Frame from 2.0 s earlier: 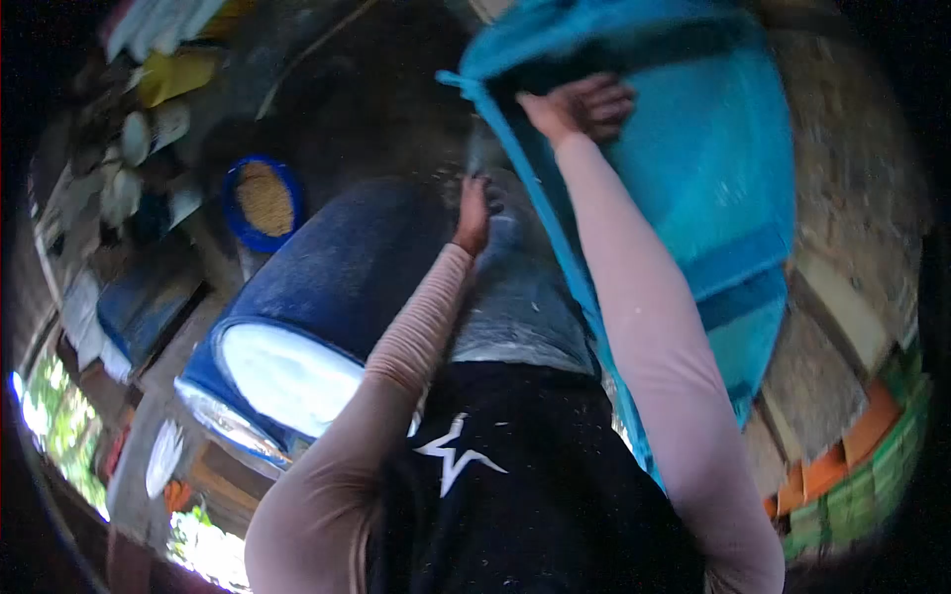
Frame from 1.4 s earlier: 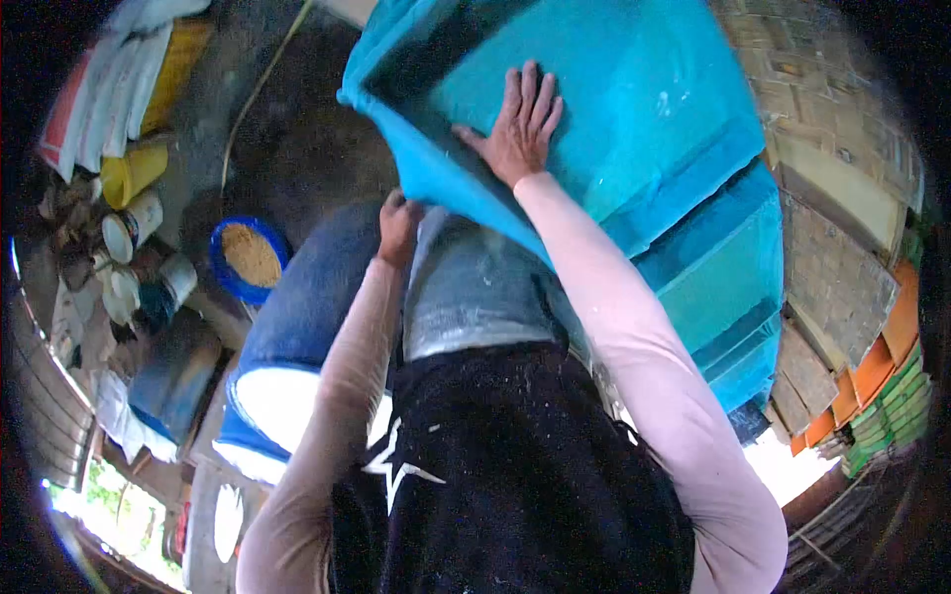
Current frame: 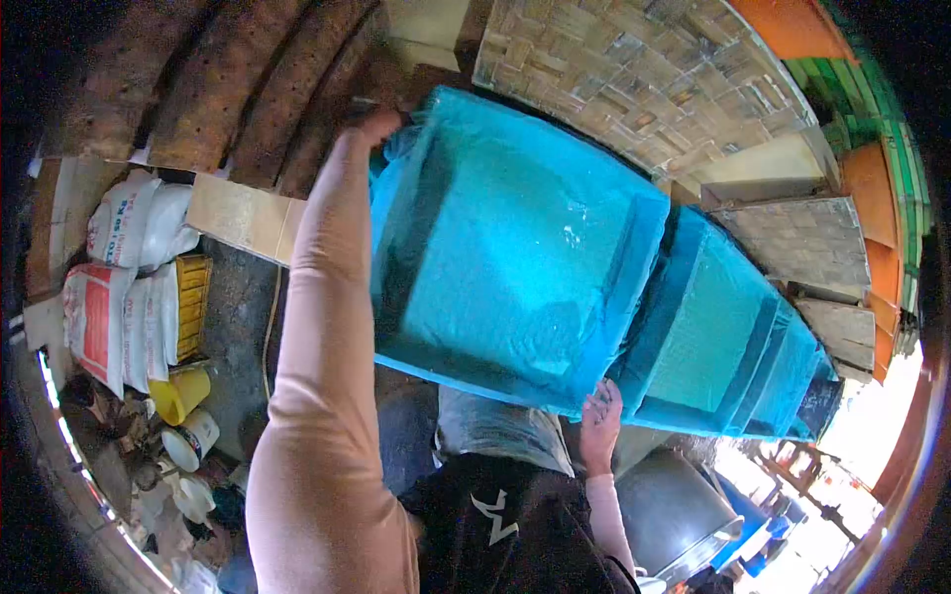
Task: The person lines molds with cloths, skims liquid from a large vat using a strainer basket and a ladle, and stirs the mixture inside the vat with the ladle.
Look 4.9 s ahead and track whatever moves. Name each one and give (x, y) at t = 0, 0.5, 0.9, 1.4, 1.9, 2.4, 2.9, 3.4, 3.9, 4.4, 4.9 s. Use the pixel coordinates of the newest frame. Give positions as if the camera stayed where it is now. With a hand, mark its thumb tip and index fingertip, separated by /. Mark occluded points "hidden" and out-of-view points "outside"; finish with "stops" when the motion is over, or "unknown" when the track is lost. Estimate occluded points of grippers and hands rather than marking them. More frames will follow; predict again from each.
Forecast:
teal mold cloth: (701, 330) (701, 330) (701, 330) (701, 330) (701, 330) (701, 330) (700, 363) (695, 370) (689, 377) (696, 376) (696, 380)
left hand: (401, 114)/(398, 102) (400, 111)/(387, 93) (579, 296)/(590, 284) (592, 344)/(609, 314) (575, 343)/(597, 319) (521, 322)/(528, 297) (627, 410)/(610, 404) (606, 423)/(593, 423) (595, 429)/(584, 420) (628, 386)/(616, 382) (639, 430)/(637, 433)
right hand: (588, 404)/(609, 381) (586, 397)/(599, 377) (605, 421)/(621, 406) (598, 464)/(615, 454) (662, 399)/(674, 394) (640, 398)/(661, 392) (672, 348)/(702, 340) (672, 343)/(688, 328) (672, 343)/(685, 328) (637, 391)/(668, 354) (643, 387)/(665, 351)

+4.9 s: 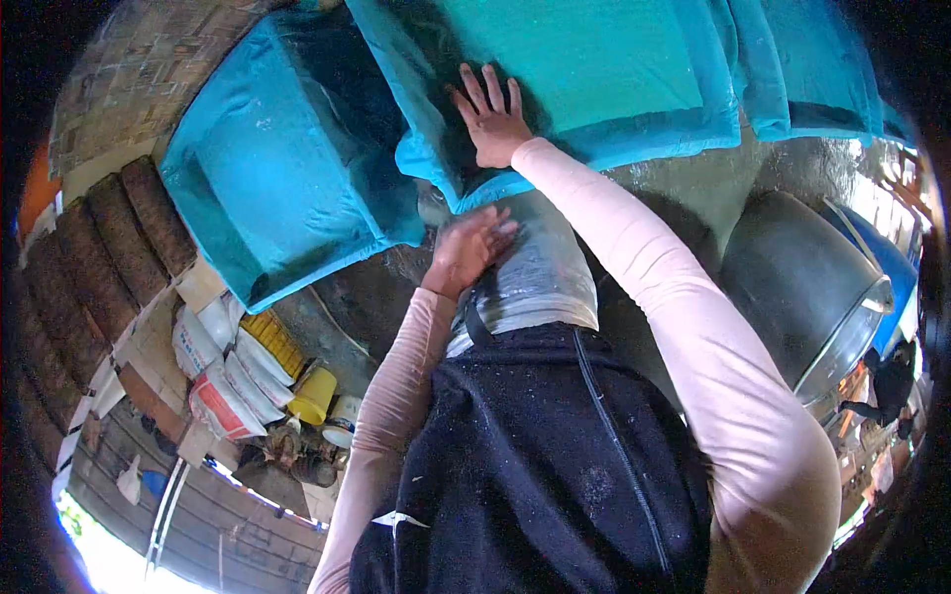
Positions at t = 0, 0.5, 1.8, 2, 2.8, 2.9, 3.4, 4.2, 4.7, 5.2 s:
teal mold cloth: (557, 74) (556, 80) (547, 71) (541, 69) (899, 268) stops
left hand: (487, 207)/(496, 212) (480, 229)/(474, 225) (386, 110)/(402, 113) (390, 120)/(399, 121) (524, 74)/(531, 46) (592, 72)/(602, 45) (849, 212)/(853, 203) (922, 295)/(922, 296) (900, 310)/(902, 328) (887, 302)/(885, 316)
right hand: (484, 143)/(454, 85) (480, 143)/(450, 86) (471, 149)/(450, 75) (459, 122)/(455, 68) (612, 190)/(645, 153) (665, 203)/(695, 176) (812, 290)/(812, 287) (797, 280)/(786, 277) (811, 291)/(800, 288) (853, 183)/(844, 175)

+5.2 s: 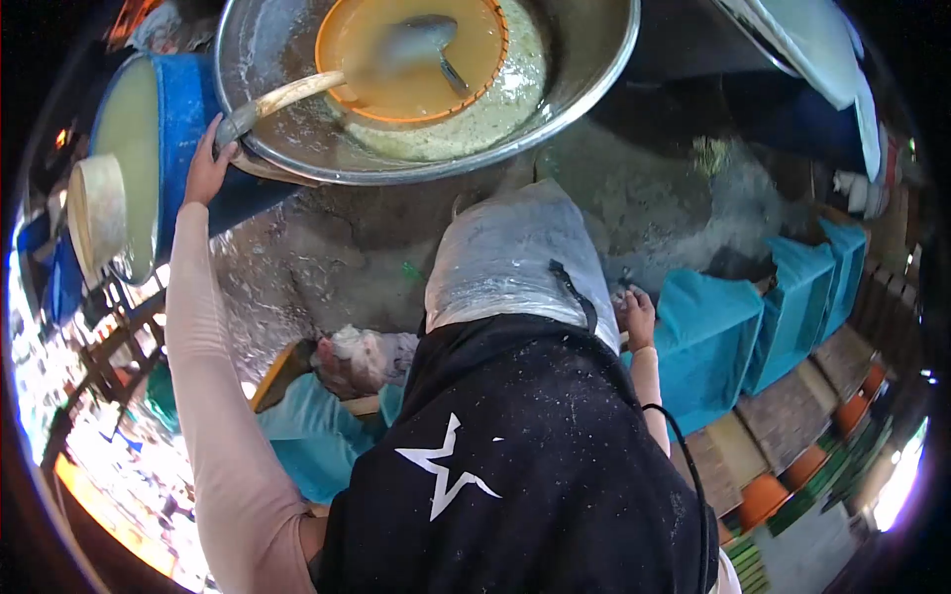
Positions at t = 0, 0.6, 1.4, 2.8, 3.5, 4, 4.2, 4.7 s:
left hand: (232, 140)/(219, 110) (244, 139)/(228, 122) stops
right hand: (631, 289)/(629, 285) (611, 298)/(614, 292) (590, 299)/(590, 295) (568, 304)/(568, 300) (569, 306)/(571, 302) stops

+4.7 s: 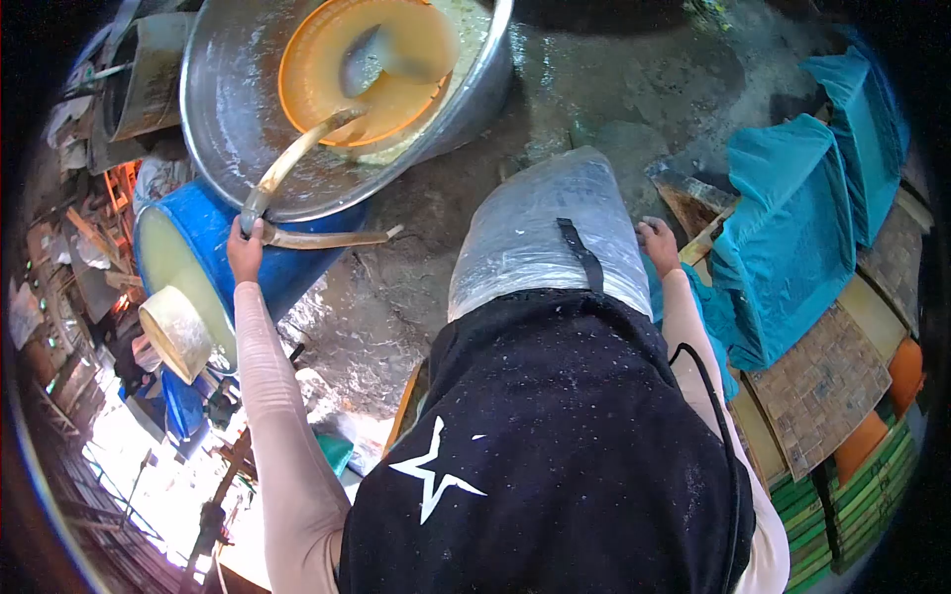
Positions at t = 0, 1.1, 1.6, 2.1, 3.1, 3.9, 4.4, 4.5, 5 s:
beige siphon hose: (257, 200) (257, 201) (258, 201) (258, 200) (257, 202) (298, 202) (319, 200) stops
left hand: (257, 217)/(245, 210) (259, 216)/(246, 211) (258, 216)/(244, 210) (257, 217)/(244, 212) (264, 209)/(242, 206) (306, 207)/(275, 212) (329, 202)/(299, 212) stops
right hand: (640, 220)/(642, 216) (640, 220)/(641, 215) (644, 214)/(644, 209) (644, 216)/(643, 211) (652, 212)/(652, 207) (636, 83)/(632, 77) (734, 88)/(732, 88) (730, 77)/(728, 78) (716, 67)/(711, 65)

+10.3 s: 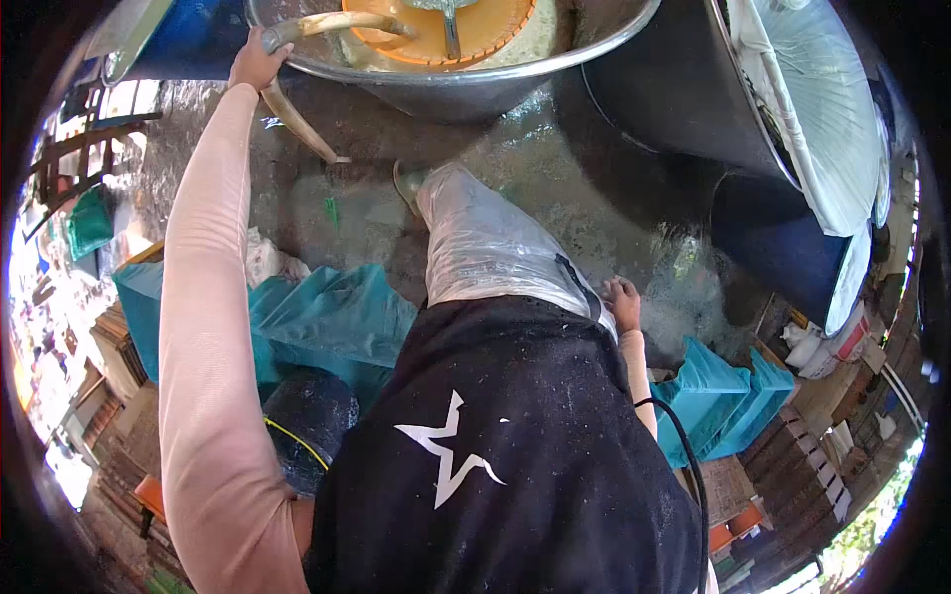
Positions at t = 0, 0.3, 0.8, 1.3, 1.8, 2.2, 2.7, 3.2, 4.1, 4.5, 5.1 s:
beige siphon hose: (287, 33) (286, 33) (286, 32) (286, 31) (290, 31) (292, 30) (294, 29) (293, 29) (295, 30) (295, 29) (121, 66)
left hand: (289, 41)/(263, 24) (288, 41)/(262, 25) (288, 41)/(261, 24) (289, 40)/(263, 25) (291, 39)/(264, 22) (295, 40)/(269, 25) (295, 40)/(271, 25) (296, 40)/(272, 22) (297, 39)/(271, 23) (296, 39)/(270, 21) (157, 73)/(144, 52)
right hand: (614, 277)/(613, 274) (613, 275)/(612, 272) (613, 275)/(612, 273) (614, 276)/(614, 273) (615, 275)/(614, 271) (577, 278)/(574, 277) (551, 283)/(552, 280) (553, 276)/(555, 272) (545, 281)/(547, 276) (545, 281)/(547, 277) (552, 284)/(558, 285)

